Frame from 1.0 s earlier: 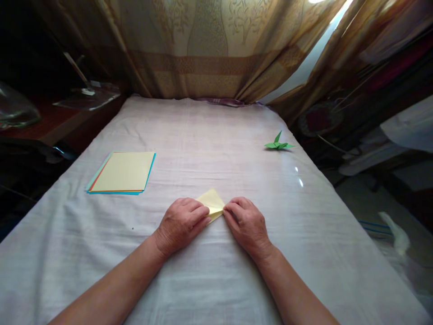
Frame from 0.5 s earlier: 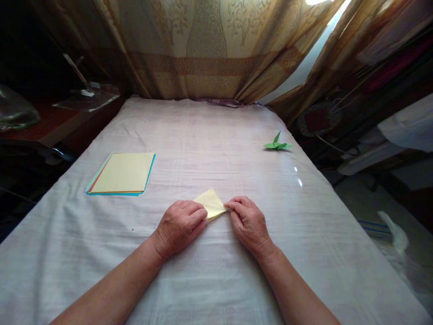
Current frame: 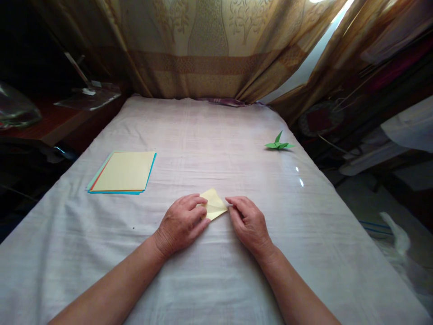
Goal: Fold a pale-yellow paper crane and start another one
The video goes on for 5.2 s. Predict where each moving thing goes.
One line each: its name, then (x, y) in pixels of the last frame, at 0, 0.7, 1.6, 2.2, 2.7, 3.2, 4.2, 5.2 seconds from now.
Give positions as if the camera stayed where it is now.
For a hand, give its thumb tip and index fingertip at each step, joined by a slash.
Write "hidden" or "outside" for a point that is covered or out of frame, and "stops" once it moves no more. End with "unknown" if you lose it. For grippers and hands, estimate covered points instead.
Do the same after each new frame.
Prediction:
left hand: (206, 218)/(205, 219) (207, 223)/(206, 218) (203, 208)/(199, 214) (203, 207)/(199, 213) (202, 207)/(200, 212) (203, 208)/(199, 211) (197, 203)/(200, 203) (195, 204)/(193, 188)
right hand: (233, 209)/(223, 202) (222, 214)/(219, 213) (221, 210)/(221, 213) (221, 207)/(224, 212) (223, 207)/(224, 212) (214, 207)/(222, 208) (222, 204)/(222, 207) (225, 203)/(221, 191)

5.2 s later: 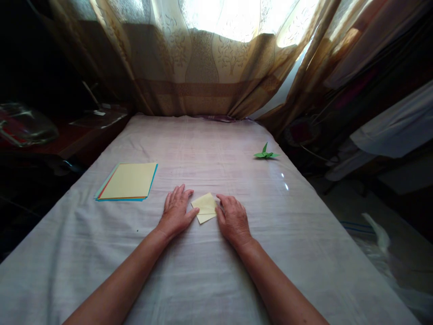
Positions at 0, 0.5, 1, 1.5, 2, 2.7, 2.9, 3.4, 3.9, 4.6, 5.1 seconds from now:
folded pale-yellow origami paper: (204, 208) (208, 212) (210, 220) (211, 221) (212, 223) (210, 217) stops
left hand: (194, 208)/(192, 194) (198, 217)/(201, 208) (198, 216)/(204, 207) (199, 216)/(205, 205) (205, 238)/(208, 222) (200, 232)/(206, 228) (200, 234)/(205, 230) (199, 235)/(206, 225) (202, 236)/(207, 230) stops
right hand: (220, 206)/(217, 196) (215, 198)/(210, 200) (222, 215)/(218, 214) (223, 217)/(218, 212) (227, 221)/(221, 220) (220, 222)/(216, 223) (218, 220)/(216, 221) (215, 214)/(216, 219) stops

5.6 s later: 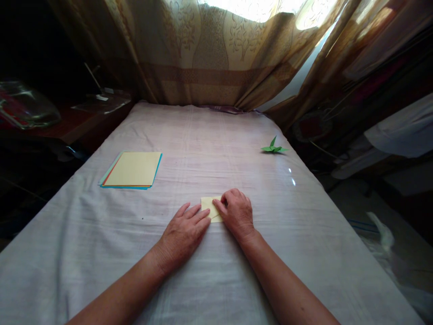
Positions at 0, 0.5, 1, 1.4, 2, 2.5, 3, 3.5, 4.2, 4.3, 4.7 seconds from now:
folded pale-yellow origami paper: (212, 209) (213, 209) (213, 209) (212, 214) (212, 219) (215, 218) (215, 218) (215, 218) (218, 218) stops
left hand: (204, 227)/(210, 222) (202, 236)/(208, 225) (192, 223)/(199, 221) (208, 207)/(221, 203) (198, 216)/(199, 214) (205, 215)/(201, 211) (208, 207)/(206, 211) (205, 209)/(206, 208) (214, 232)/(214, 207) (216, 236)/(217, 215) (212, 231)/(217, 219)
right hand: (217, 199)/(222, 204) (221, 203)/(223, 204) (225, 205)/(221, 197) (222, 216)/(219, 210) (222, 223)/(219, 222) (224, 219)/(221, 221) (227, 219)/(223, 216) (227, 222)/(224, 215) (229, 212)/(225, 210) (230, 212)/(225, 211) (234, 209)/(228, 208)

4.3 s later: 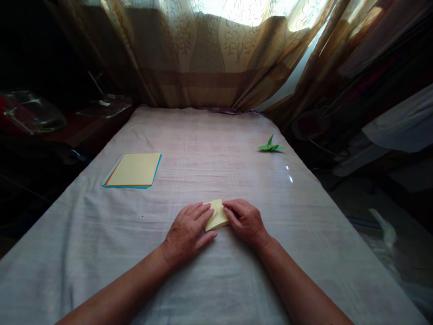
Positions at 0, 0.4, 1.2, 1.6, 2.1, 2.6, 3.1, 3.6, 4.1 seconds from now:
folded pale-yellow origami paper: (216, 215) (217, 213) (214, 213) (211, 210) (205, 217) (200, 214) (194, 212) stops
left hand: (213, 233)/(214, 212) (209, 228)/(214, 216) (201, 212)/(208, 206) (199, 214)/(209, 206) (205, 231)/(210, 212) (192, 221)/(203, 214) (183, 222)/(191, 219) (186, 219)/(191, 218) (191, 222)/(190, 223)
right hand: (227, 209)/(222, 208) (231, 206)/(224, 205) (229, 210)/(224, 208) (225, 212)/(221, 213) (217, 223)/(216, 226) (211, 224)/(203, 217) (202, 224)/(198, 220) (199, 225)/(197, 220) (200, 219)/(198, 220)

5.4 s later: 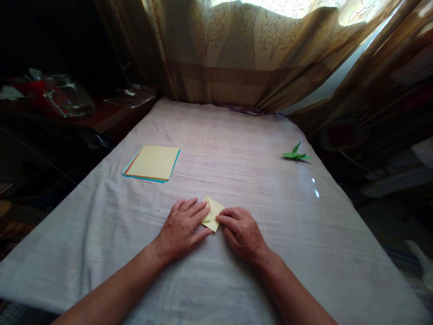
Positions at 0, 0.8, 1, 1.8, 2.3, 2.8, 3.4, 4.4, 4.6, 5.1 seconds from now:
right hand: (227, 222)/(215, 219) (220, 215)/(219, 216) (220, 216)/(217, 215) (218, 217)/(212, 213) (216, 218)/(211, 214) (214, 219)/(211, 216) (211, 222)/(208, 221) (216, 218)/(212, 217) stops

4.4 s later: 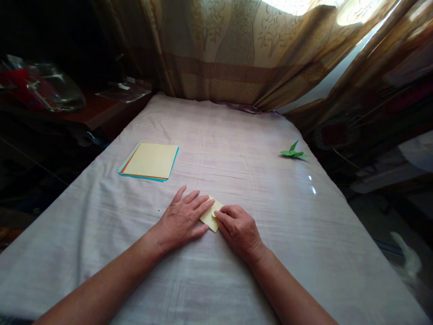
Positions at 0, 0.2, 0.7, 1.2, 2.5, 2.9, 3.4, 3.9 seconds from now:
left hand: (208, 226)/(213, 203) (209, 226)/(214, 205) (208, 225)/(214, 207) (208, 226)/(214, 208) (208, 225)/(211, 202) (197, 222)/(199, 196) (196, 223)/(199, 209) (205, 232)/(210, 214)
right hand: (218, 218)/(214, 217) (218, 218)/(214, 217) (217, 218)/(214, 218) (217, 218)/(215, 217) (222, 232)/(221, 219) (214, 231)/(210, 220) stops

